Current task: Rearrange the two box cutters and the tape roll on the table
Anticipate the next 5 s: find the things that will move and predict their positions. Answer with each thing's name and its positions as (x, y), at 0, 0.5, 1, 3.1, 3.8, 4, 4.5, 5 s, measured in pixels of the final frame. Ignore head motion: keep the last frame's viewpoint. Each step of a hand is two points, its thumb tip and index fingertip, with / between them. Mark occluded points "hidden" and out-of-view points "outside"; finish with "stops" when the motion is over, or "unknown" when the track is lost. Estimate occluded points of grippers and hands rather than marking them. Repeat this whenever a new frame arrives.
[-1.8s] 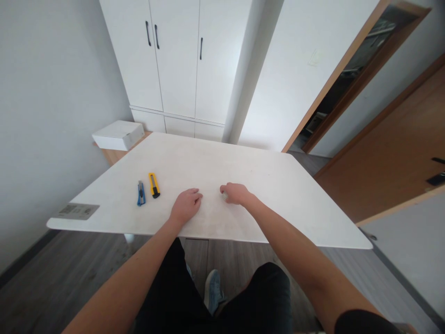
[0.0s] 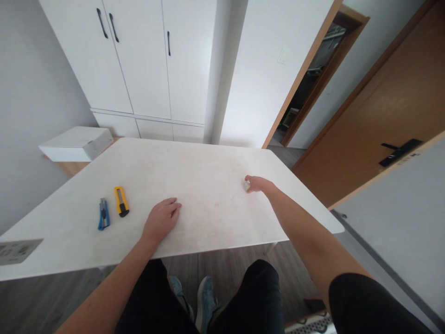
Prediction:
yellow box cutter: (122, 201) (122, 201) (127, 192) (252, 197) stops
blue box cutter: (104, 214) (104, 214) (104, 214) hidden (257, 204) (255, 206) (259, 206) (259, 206)
right hand: (249, 193)/(245, 181) (160, 189)/(161, 192) (133, 198)/(138, 193) unknown

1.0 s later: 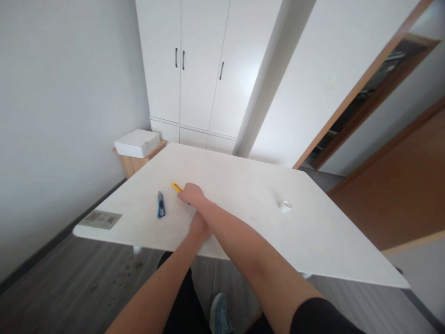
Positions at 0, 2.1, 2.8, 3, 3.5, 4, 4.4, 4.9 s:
yellow box cutter: (179, 190) (289, 220) stops
blue box cutter: (161, 205) hidden (296, 229) (294, 230) (299, 231) stops

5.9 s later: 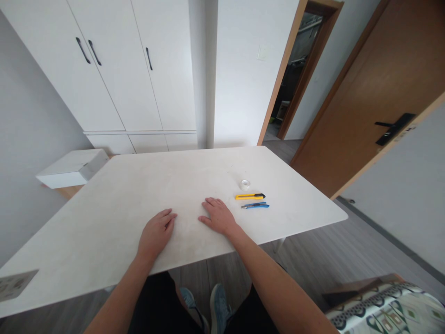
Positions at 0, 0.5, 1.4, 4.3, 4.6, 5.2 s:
yellow box cutter: (250, 197) (250, 197) (242, 196) (112, 224) stops
blue box cutter: (255, 205) (255, 205) (249, 197) (118, 210) stops
right hand: (199, 218)/(201, 204) (204, 216)/(203, 209) (255, 198)/(249, 193) (112, 202)/(121, 200) (166, 190)/(169, 193) (226, 208)/(229, 195)

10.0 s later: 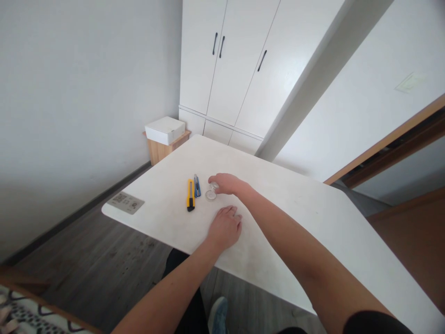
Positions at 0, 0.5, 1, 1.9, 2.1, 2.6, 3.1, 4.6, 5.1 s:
stack of clear tape rolls: (212, 189) (208, 196) (208, 197) (243, 199) (268, 225) (273, 234) (270, 234) (274, 235) (274, 236)
right hand: (215, 192)/(209, 183) (211, 199)/(203, 191) (211, 199)/(204, 194) (244, 203)/(238, 195) (271, 231)/(263, 220) (292, 246)/(279, 217) (273, 246)/(265, 223) (287, 246)/(275, 218) (280, 243)/(271, 230)

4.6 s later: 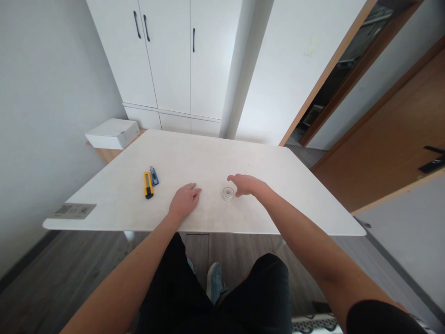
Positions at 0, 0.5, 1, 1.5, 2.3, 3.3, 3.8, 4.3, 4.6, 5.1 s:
yellow box cutter: (148, 186) (148, 186) (148, 186) (148, 186) (142, 181) (271, 197) stops
blue box cutter: (154, 176) (154, 176) (154, 176) (154, 176) (154, 176) (154, 176) (154, 176) (173, 171) (266, 199) (278, 207)
stack of clear tape rolls: (228, 193) (230, 195) (265, 184) stops
right hand: (237, 197)/(227, 181) (234, 198)/(228, 191) (267, 190)/(262, 182) (258, 181)/(257, 176) (152, 188)/(153, 186) (281, 201)/(277, 193) (173, 179)/(176, 181) (181, 177)/(181, 175) (272, 202)/(267, 198) (284, 210)/(278, 203)

